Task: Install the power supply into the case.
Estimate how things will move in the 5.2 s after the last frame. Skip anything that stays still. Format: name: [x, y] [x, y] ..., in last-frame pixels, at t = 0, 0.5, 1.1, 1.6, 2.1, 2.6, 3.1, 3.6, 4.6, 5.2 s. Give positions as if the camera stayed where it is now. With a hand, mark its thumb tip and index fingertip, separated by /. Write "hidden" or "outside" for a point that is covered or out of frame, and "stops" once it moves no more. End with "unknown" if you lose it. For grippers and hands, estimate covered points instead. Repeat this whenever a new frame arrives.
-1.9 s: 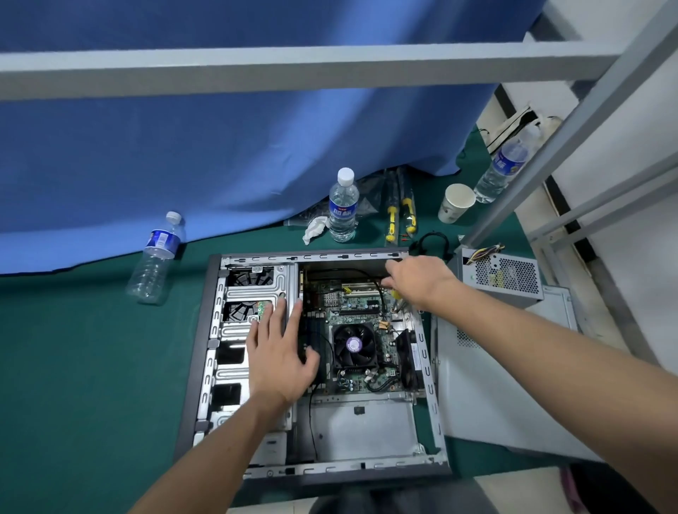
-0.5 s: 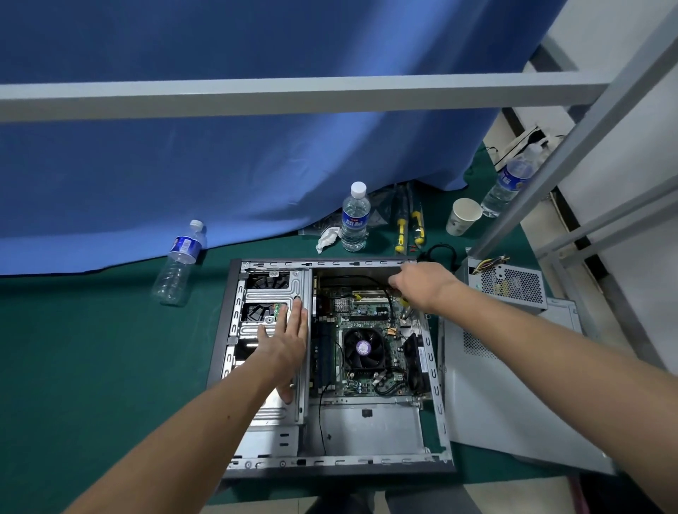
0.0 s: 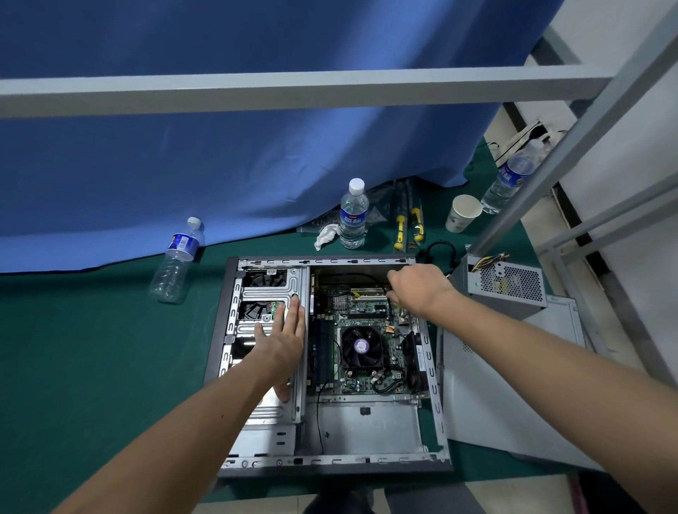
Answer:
yellow and green screwdriver: hidden hidden hidden hidden [400, 305] [402, 299] [411, 298] [420, 297] [435, 370] [429, 371]
right hand: [394, 286]/[400, 281] [410, 283]/[405, 285] [409, 285]/[397, 279] [408, 301]/[395, 291] [405, 303]/[401, 294] [400, 305]/[402, 292] [388, 284]/[414, 293] [445, 286]/[444, 303] [429, 390]/[427, 387] [436, 381]/[425, 381]

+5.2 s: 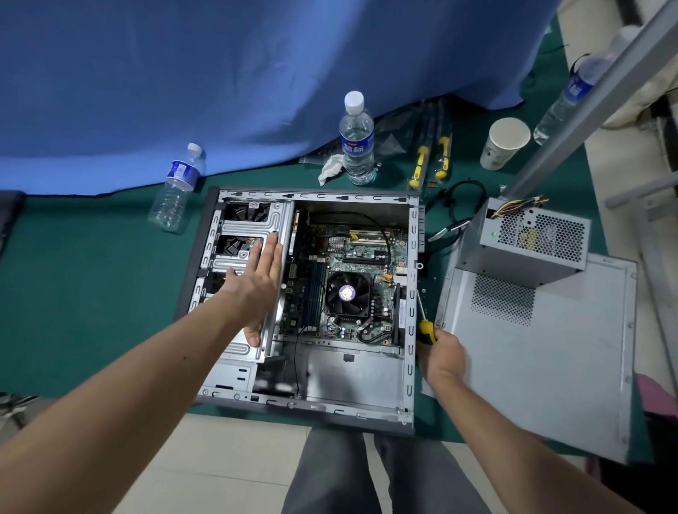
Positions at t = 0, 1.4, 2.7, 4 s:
yellow and green screwdriver: [426, 326] [441, 314] [410, 352] [381, 341]
small metal screw: hidden hidden [323, 319] [327, 358]
left hand: [258, 332]/[270, 245] [331, 332]/[351, 289] [320, 328]/[321, 319] [332, 355]/[330, 354]
right hand: [432, 338]/[420, 337] [415, 330]/[419, 331] [405, 359]/[427, 375] [390, 336]/[393, 318]

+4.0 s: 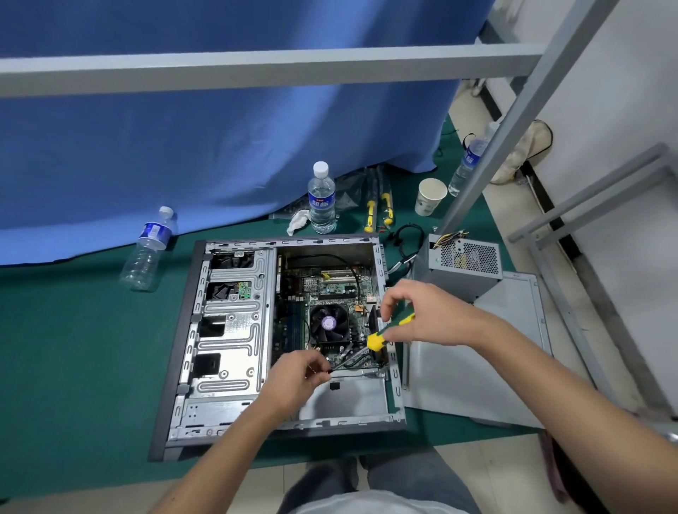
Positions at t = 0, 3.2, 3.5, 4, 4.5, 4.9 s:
yellow and green screwdriver: [376, 341] [369, 334] [367, 332] [362, 348] [359, 347] hidden
left hand: [328, 374]/[327, 373] [363, 364]/[366, 369] [362, 370]/[359, 372] [276, 357]/[265, 325] [275, 365]/[262, 330] [275, 367]/[263, 329]
right hand: [382, 337]/[383, 321] [364, 346]/[355, 326] [357, 337]/[363, 320] [368, 337]/[364, 332] [374, 323]/[363, 324] [356, 332]/[354, 327]

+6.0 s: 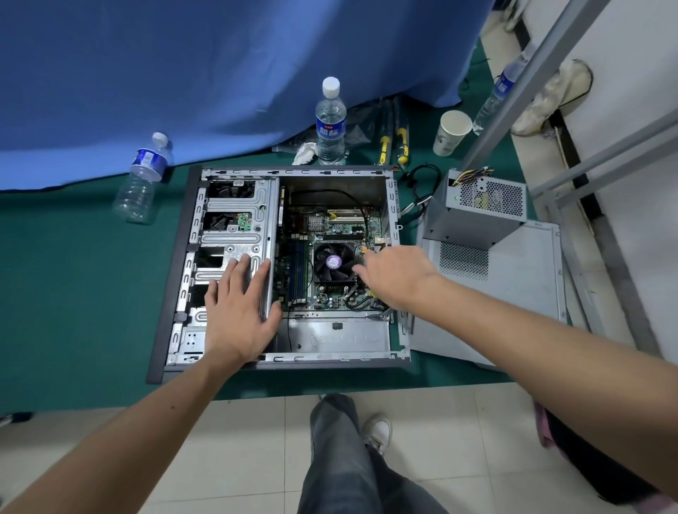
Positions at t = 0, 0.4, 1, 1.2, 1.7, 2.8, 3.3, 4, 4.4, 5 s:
yellow and green screwdriver: hidden [374, 294] [372, 295] [372, 295] [371, 296] [372, 295] hidden hidden [373, 268] [447, 225]
left hand: [276, 300]/[262, 262] [275, 299]/[262, 261] [275, 300]/[262, 261] [275, 300]/[262, 262] [275, 300]/[262, 262] [276, 301]/[263, 262] [275, 300]/[262, 262] [275, 301]/[262, 263] [274, 301]/[262, 264] [278, 272]/[257, 239]
right hand: [362, 265]/[373, 267] [370, 266]/[383, 279] [360, 278]/[365, 260] [390, 281]/[366, 279] [387, 277]/[366, 280] [384, 278]/[365, 272] [375, 276]/[369, 276] [388, 281]/[373, 281] [373, 250]/[390, 254] [434, 267]/[437, 254]

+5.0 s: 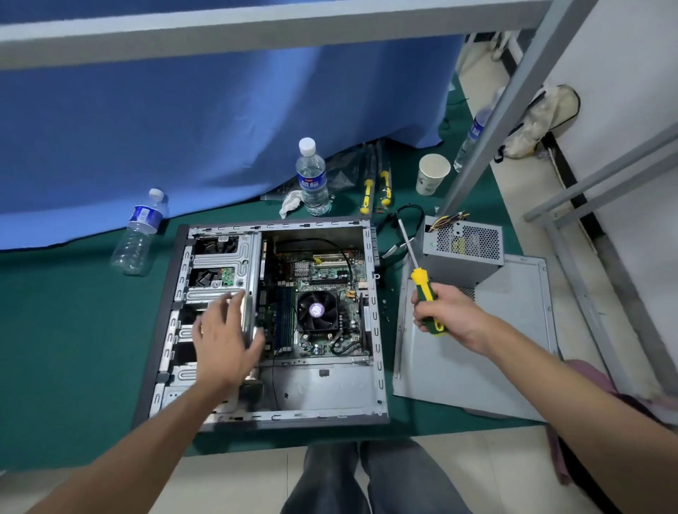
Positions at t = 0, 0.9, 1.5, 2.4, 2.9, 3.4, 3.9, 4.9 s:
yellow and green screwdriver: [420, 277] [395, 309] [408, 289] [327, 321] [357, 342] [359, 340] [346, 350] [317, 353]
small metal screw: hidden hidden hidden [302, 350] [268, 324] [271, 327] [281, 353] hidden
left hand: [259, 328]/[239, 295] [265, 306]/[248, 265] [266, 303]/[248, 267] [303, 353]/[308, 347] [269, 329]/[266, 317] [269, 332]/[269, 323] [281, 354]/[284, 351] [294, 368]/[295, 372]
right hand: [409, 319]/[412, 306] [391, 323]/[390, 325] [393, 298]/[394, 309] [303, 346]/[304, 355] [357, 351]/[372, 358] [365, 350]/[380, 351] [363, 361]/[353, 340] [319, 348]/[326, 343]

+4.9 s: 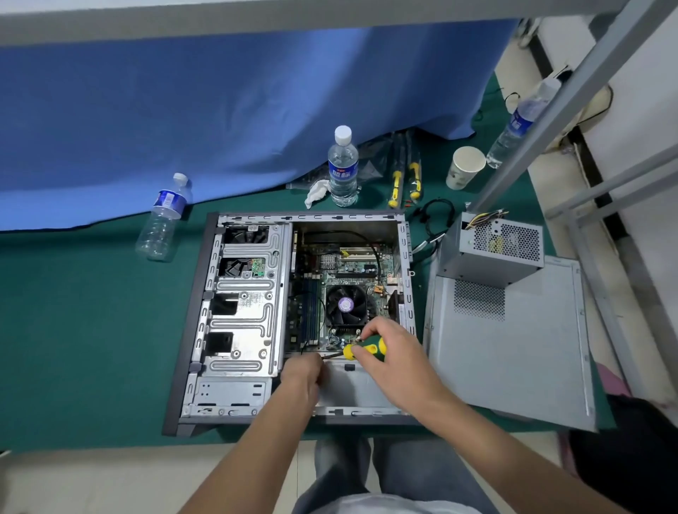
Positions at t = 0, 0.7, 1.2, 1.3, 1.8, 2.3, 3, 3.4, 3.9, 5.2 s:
yellow and green screwdriver: [353, 351] [343, 340] [334, 337] [333, 336] [331, 344] [332, 345] [318, 331] [320, 335] [318, 339] [308, 349]
left hand: [319, 362]/[319, 365] [321, 360]/[325, 353] [324, 353]/[326, 348] [324, 353]/[327, 348] [331, 354]/[333, 353] [327, 359]/[331, 356] [327, 361]/[334, 357] [282, 339]/[291, 327] [244, 400]/[258, 304] [241, 399]/[262, 306]
right hand: [354, 346]/[362, 342] [340, 341]/[347, 334] [328, 339]/[333, 327] [326, 339]/[331, 326] [326, 352]/[329, 336] [328, 352]/[329, 335] [320, 332]/[317, 323] [323, 323]/[323, 313] [321, 321]/[323, 312] [308, 327]/[303, 329]

